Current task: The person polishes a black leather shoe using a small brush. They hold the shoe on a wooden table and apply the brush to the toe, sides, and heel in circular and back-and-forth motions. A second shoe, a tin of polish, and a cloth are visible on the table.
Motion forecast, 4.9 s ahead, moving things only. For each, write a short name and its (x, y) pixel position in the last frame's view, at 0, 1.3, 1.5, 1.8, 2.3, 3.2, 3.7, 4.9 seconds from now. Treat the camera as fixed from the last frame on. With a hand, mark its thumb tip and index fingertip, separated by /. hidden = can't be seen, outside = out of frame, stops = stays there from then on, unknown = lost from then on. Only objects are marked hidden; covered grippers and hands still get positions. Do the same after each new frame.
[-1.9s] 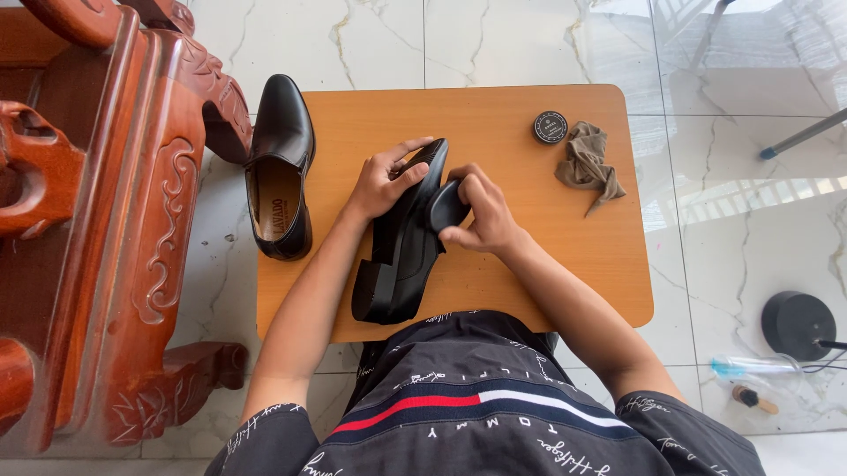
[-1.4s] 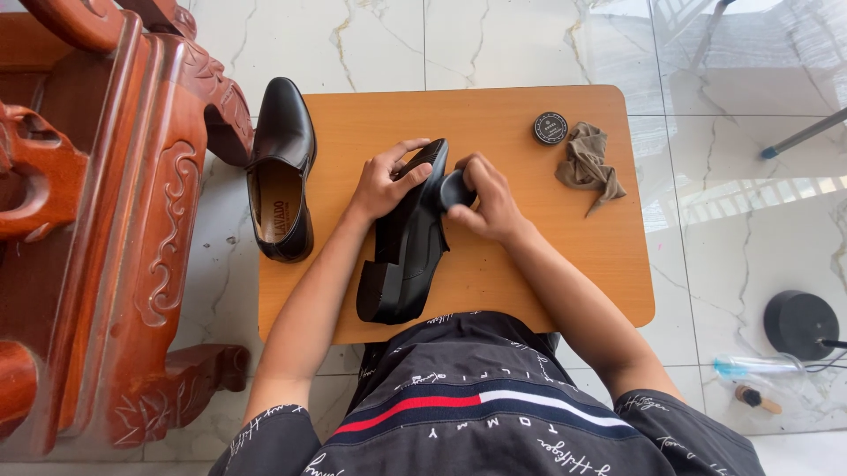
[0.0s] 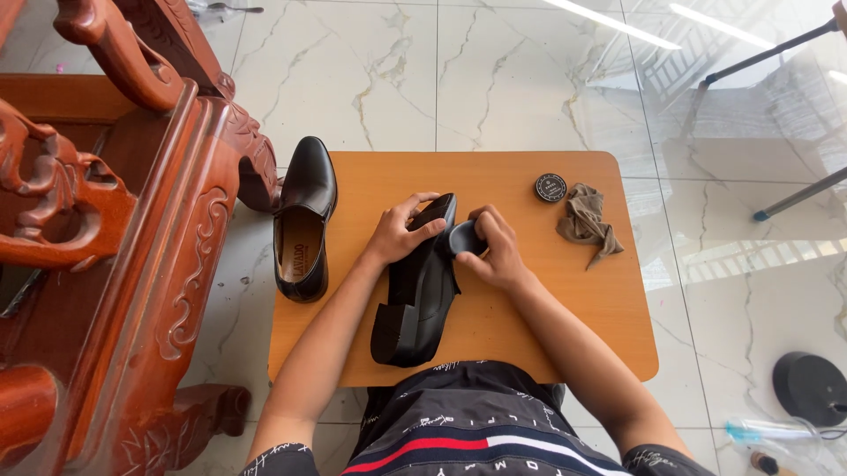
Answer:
small black shoe brush: (464, 239) (461, 254) (471, 231) (466, 243) (469, 232) (469, 234) (459, 254) (465, 209)
left hand: (445, 222)/(440, 197) (446, 222)/(444, 196) (447, 222)/(444, 196) (444, 219)/(442, 194) (444, 218)/(443, 194) (445, 218)/(442, 195) (442, 215)/(442, 194) (419, 218)/(448, 182)
right hand: (458, 259)/(482, 242) (448, 276)/(476, 248) (464, 242)/(489, 228) (458, 261)/(480, 238) (465, 240)/(485, 231) (467, 240)/(486, 234) (449, 278)/(472, 249) (457, 224)/(484, 217)

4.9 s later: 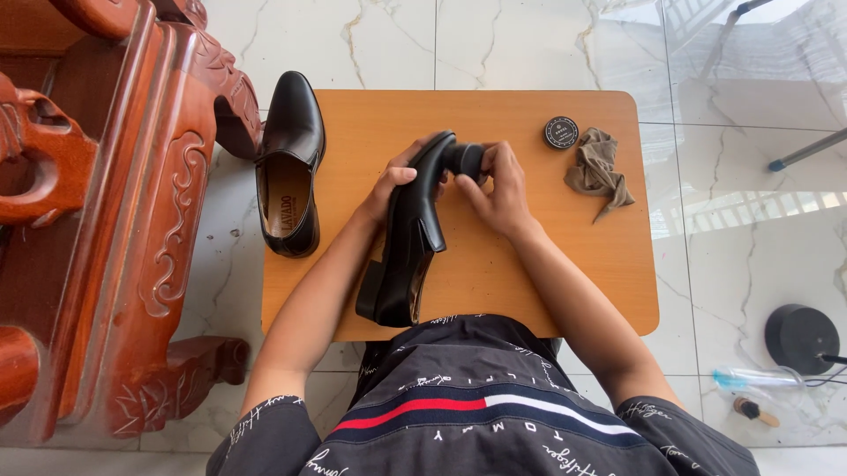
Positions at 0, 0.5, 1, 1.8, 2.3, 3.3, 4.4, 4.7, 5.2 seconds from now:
black leather loafer: (408, 234) (396, 227) (396, 228) (402, 226) (417, 232) (431, 233) (420, 235) (403, 231) (399, 226)
small black shoe brush: (464, 160) (441, 197) (462, 156) (447, 174) (448, 170) (456, 159) (455, 161) (461, 158) (455, 173)
left hand: (413, 170)/(446, 129) (394, 154)/(402, 168) (412, 138)/(414, 160) (413, 154)/(424, 154) (420, 155)/(441, 141) (420, 159)/(435, 131) (420, 162)/(440, 146) (416, 149)/(430, 153) (408, 161)/(418, 142)
right hand: (456, 176)/(485, 168) (427, 216)/(446, 173) (451, 172)/(472, 134) (443, 192)/(453, 145) (450, 186)/(462, 137) (458, 179)/(469, 134) (456, 179)/(470, 133) (456, 177)/(471, 131) (449, 187)/(460, 144)

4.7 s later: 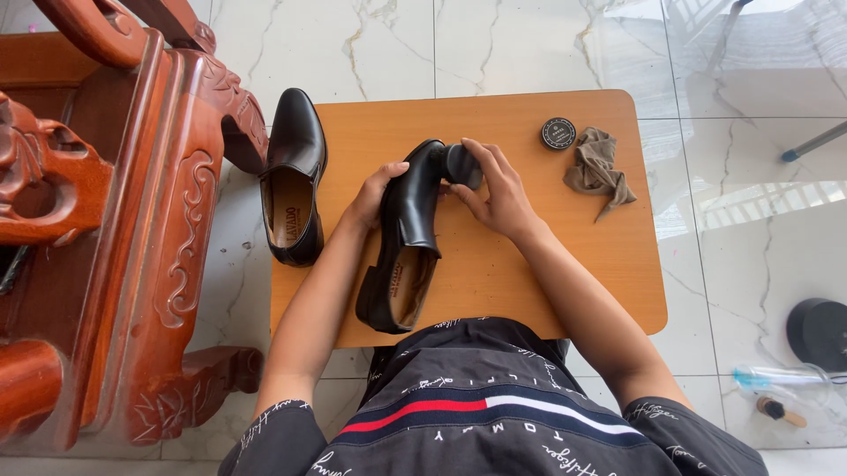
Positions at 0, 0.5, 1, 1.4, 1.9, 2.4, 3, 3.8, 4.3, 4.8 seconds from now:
black leather loafer: (405, 238) (402, 233) (416, 237) (419, 239) (423, 239) (422, 239) (421, 237) (422, 236) (423, 236) (417, 217)
small black shoe brush: (458, 165) (453, 180) (454, 174) (452, 182) (459, 165) (448, 192) (454, 180) (450, 194) (455, 173) (444, 193)
left hand: (414, 159)/(429, 161) (408, 170)/(417, 151) (413, 165)/(417, 148) (419, 168)/(419, 152) (423, 169)/(421, 154) (426, 166)/(422, 152) (421, 166)/(420, 149) (419, 166)/(418, 149) (422, 168)/(419, 147) (398, 151)/(390, 132)
right hand: (454, 184)/(466, 139) (447, 194)/(456, 152) (450, 187)/(455, 143) (445, 195)/(452, 152) (454, 174)/(464, 136) (437, 211)/(439, 164) (447, 194)/(452, 153) (444, 207)/(447, 169) (452, 180)/(461, 148) (439, 206)/(439, 166)

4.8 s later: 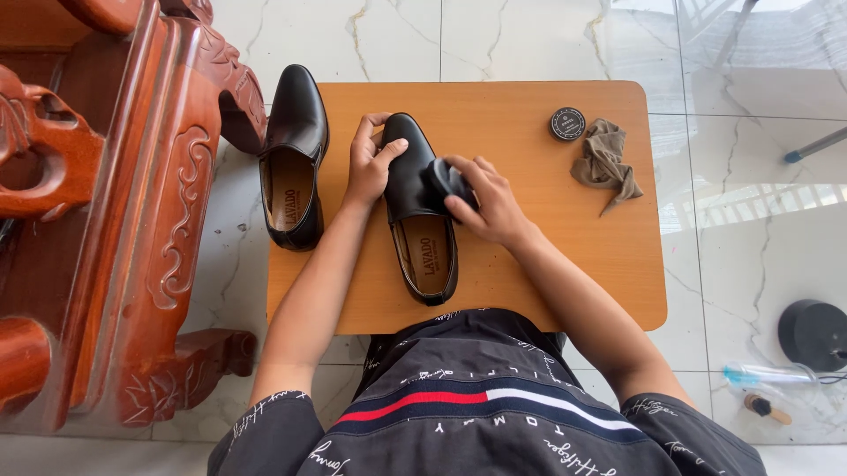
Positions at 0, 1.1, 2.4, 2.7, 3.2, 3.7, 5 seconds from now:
small black shoe brush: (449, 185) (452, 194) (456, 175) (458, 175) (455, 173) (452, 185) (463, 154)
left hand: (402, 140)/(394, 120) (401, 139)/(392, 119) (403, 140)/(393, 120) (405, 141)/(396, 120) (407, 142)/(396, 119) (409, 144)/(399, 120) (421, 151)/(420, 130)
right hand: (444, 198)/(445, 157) (447, 206)/(446, 166) (452, 187)/(458, 149) (452, 185)/(459, 148) (451, 185)/(458, 148) (444, 202)/(448, 156) (456, 167)/(467, 126)

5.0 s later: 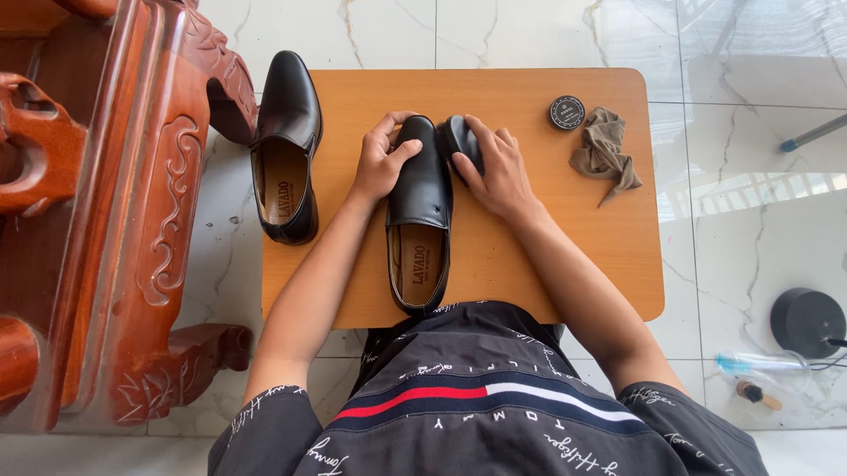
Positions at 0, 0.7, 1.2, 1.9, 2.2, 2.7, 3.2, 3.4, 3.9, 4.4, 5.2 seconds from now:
black leather loafer: (418, 216) (419, 215) (423, 217) (423, 219) (423, 219) (438, 233) (434, 238) stops
small black shoe brush: (462, 144) (463, 145) (456, 157) (459, 154) (465, 148) (477, 139) (479, 134) (475, 141) (482, 135) stops
left hand: (418, 140)/(418, 118) (416, 139)/(418, 117) (422, 143)/(425, 120) (423, 145)/(425, 120) (425, 144)/(430, 122) (425, 155)/(448, 160) (447, 161)/(468, 139) stops
right hand: (455, 157)/(466, 114) (453, 159)/(471, 116) (448, 174)/(459, 128) (445, 170)/(463, 127) (455, 164)/(470, 124) (479, 153)/(488, 109) (473, 157)/(495, 103) (467, 161)/(490, 107) (481, 148)/(488, 102) stops

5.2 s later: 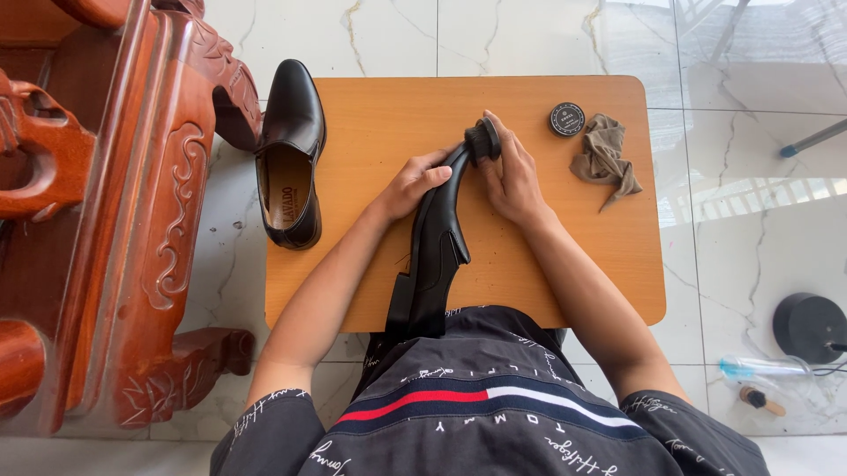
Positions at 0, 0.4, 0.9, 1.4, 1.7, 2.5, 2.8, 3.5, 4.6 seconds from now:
black leather loafer: (434, 245) (434, 244) (434, 244) (434, 244) (434, 244) (433, 243) (433, 243) (431, 216) (434, 214)
small black shoe brush: (483, 140) (486, 144) (484, 143) (482, 142) (484, 139) (480, 140) (479, 139) (473, 140) (469, 163)
left hand: (447, 170)/(467, 145) (449, 171)/(469, 145) (449, 170)/(468, 145) (447, 170)/(467, 146) (448, 171)/(467, 147) (448, 171)/(468, 145) (448, 169)/(467, 145) (449, 122)/(460, 110) (444, 123)/(457, 107)
right hand: (482, 157)/(488, 113) (483, 155)/(491, 114) (480, 154)/(487, 114) (480, 155)/(487, 115) (480, 152)/(487, 114) (482, 156)/(485, 117) (481, 156)/(485, 116) (477, 160)/(486, 111) (472, 189)/(471, 134)

